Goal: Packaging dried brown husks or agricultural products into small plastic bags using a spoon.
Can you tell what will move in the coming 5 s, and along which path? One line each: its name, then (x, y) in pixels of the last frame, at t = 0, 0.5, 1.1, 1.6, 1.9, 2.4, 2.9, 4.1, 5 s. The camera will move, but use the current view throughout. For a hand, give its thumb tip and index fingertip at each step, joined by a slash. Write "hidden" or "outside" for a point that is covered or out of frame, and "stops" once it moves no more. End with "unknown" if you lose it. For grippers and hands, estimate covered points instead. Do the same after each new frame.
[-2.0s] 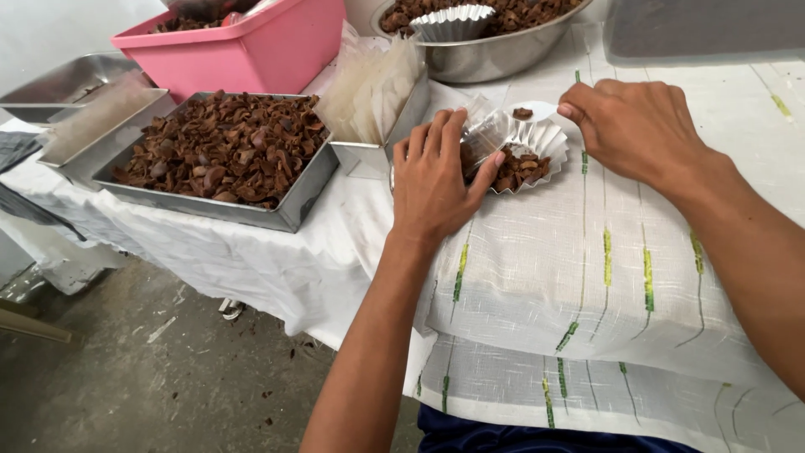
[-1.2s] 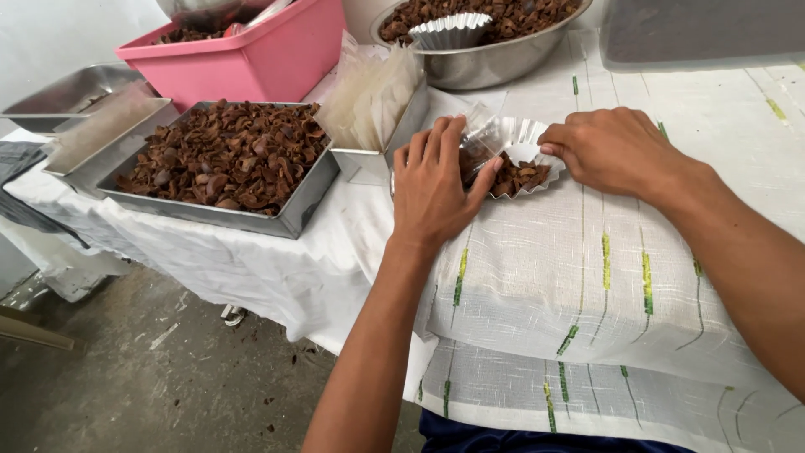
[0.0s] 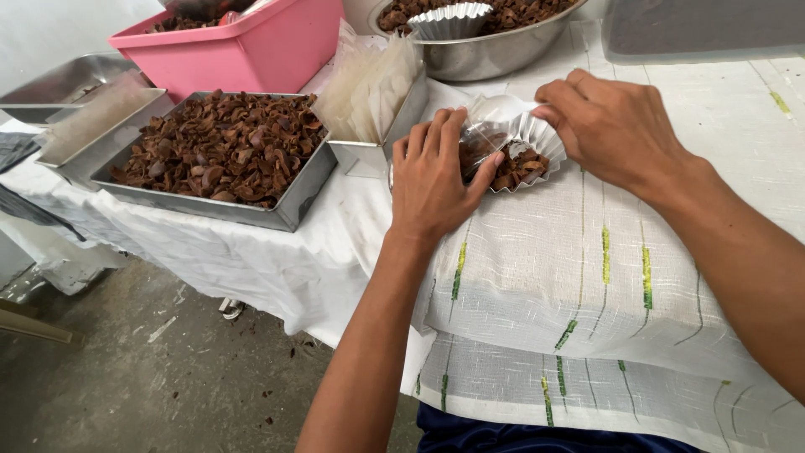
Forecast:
white plastic spoon: (525, 107) (548, 145) (546, 120) (543, 122) (547, 121) (544, 98) (549, 124) (553, 123) (534, 96)
right hand: (541, 108)/(547, 99) (561, 134)/(571, 125) (561, 95)/(548, 96) (551, 122)/(556, 119) (563, 132)/(555, 118) (557, 105)/(557, 90) (566, 126)/(563, 117) (568, 125)/(564, 114) (554, 101)/(544, 89)

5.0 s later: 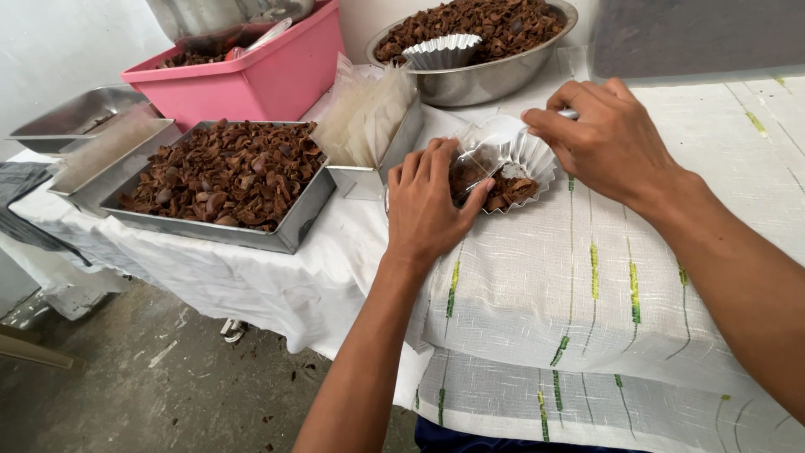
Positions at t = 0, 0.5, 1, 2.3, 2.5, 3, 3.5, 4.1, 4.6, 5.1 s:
white plastic spoon: (521, 123) (529, 161) (536, 133) (532, 130) (530, 155) (529, 154) (543, 139) (535, 116) (528, 153) (534, 132)
right hand: (540, 127)/(529, 117) (551, 157)/(535, 156) (558, 134)/(544, 126) (570, 139)/(537, 123) (553, 150)/(535, 144) (551, 152)/(535, 141) (564, 131)/(563, 140) (554, 114)/(551, 110) (546, 147)/(539, 144) (556, 137)/(545, 123)

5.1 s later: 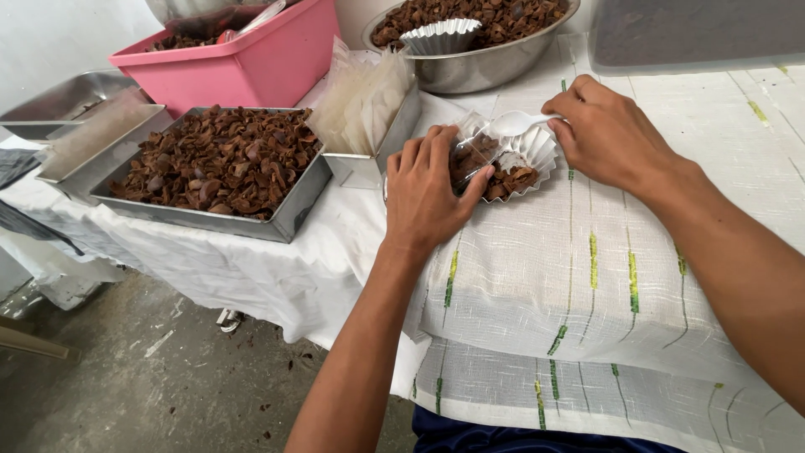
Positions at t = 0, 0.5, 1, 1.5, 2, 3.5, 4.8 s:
white plastic spoon: (535, 120) (539, 130) (534, 141) (525, 120) (512, 122) (536, 146) (526, 138)
right hand: (557, 124)/(547, 110) (560, 128)/(558, 125) (548, 144)/(549, 144) (541, 126)/(535, 115) (527, 116)/(522, 112) (550, 138)/(548, 134) (541, 131)/(549, 127)

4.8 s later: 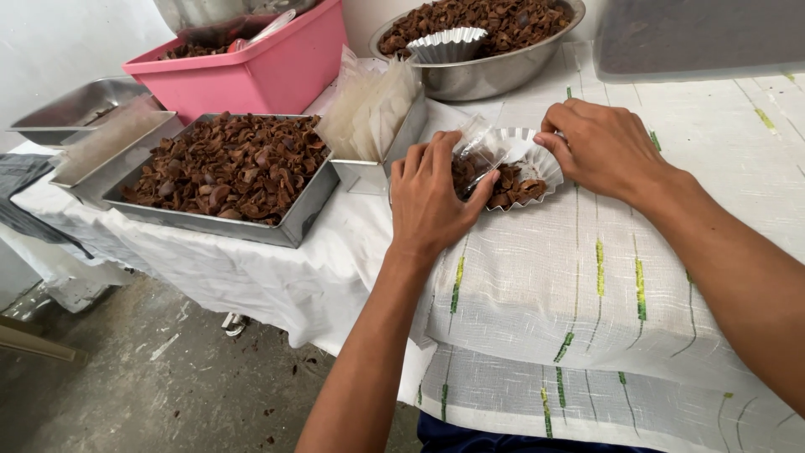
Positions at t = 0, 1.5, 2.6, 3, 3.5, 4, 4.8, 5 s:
white plastic spoon: (531, 146) (550, 147) (544, 153) (541, 156) (546, 119) (546, 158) (541, 121) (519, 132)
right hand: (546, 139)/(553, 135) (566, 132)/(584, 143) (558, 132)/(568, 126) (549, 144)/(561, 155) (565, 107)/(578, 120) (562, 132)/(577, 140) (558, 109)/(570, 121) (533, 126)/(547, 123)

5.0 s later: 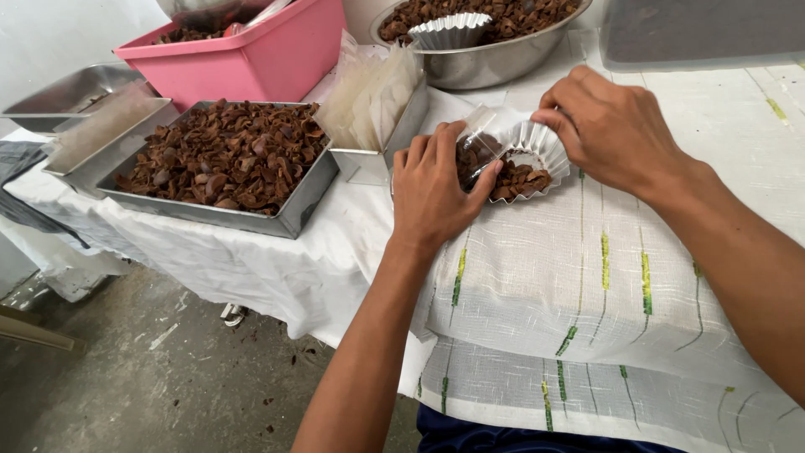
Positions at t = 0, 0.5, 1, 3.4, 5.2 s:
white plastic spoon: (523, 120) (543, 144) (545, 149) (569, 137) (569, 137)
small clear plastic bag: (475, 150) (467, 143) (457, 144) hidden hidden
left hand: (499, 163)/(461, 124) (496, 158)/(445, 111) (484, 152)/(434, 111) unknown
right hand: (539, 113)/(553, 110) (562, 126)/(574, 132) (557, 125)/(577, 135) unknown

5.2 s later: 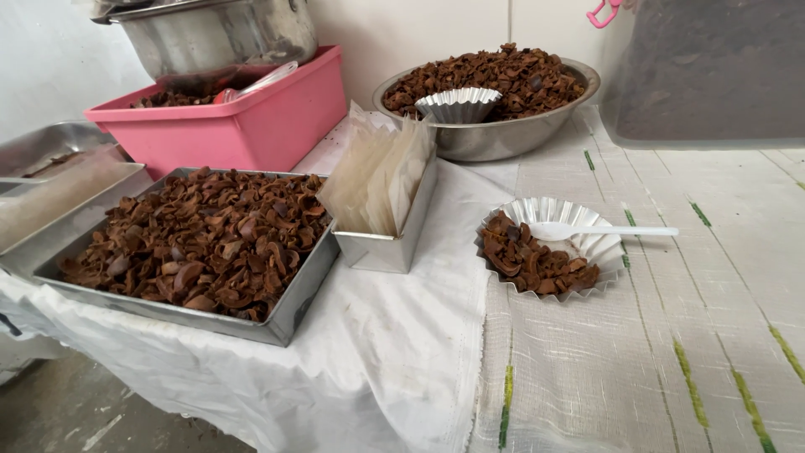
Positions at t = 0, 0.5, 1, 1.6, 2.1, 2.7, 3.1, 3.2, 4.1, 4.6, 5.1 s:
white plastic spoon: (594, 230) (594, 230) (594, 230) (595, 226) (582, 232) (583, 236) (591, 231) (579, 242) (573, 212) (580, 240) (585, 245)
small clear plastic bag: hidden hidden (535, 441) (521, 225) (523, 219) (528, 228) (524, 229) (523, 229) (522, 236) stops

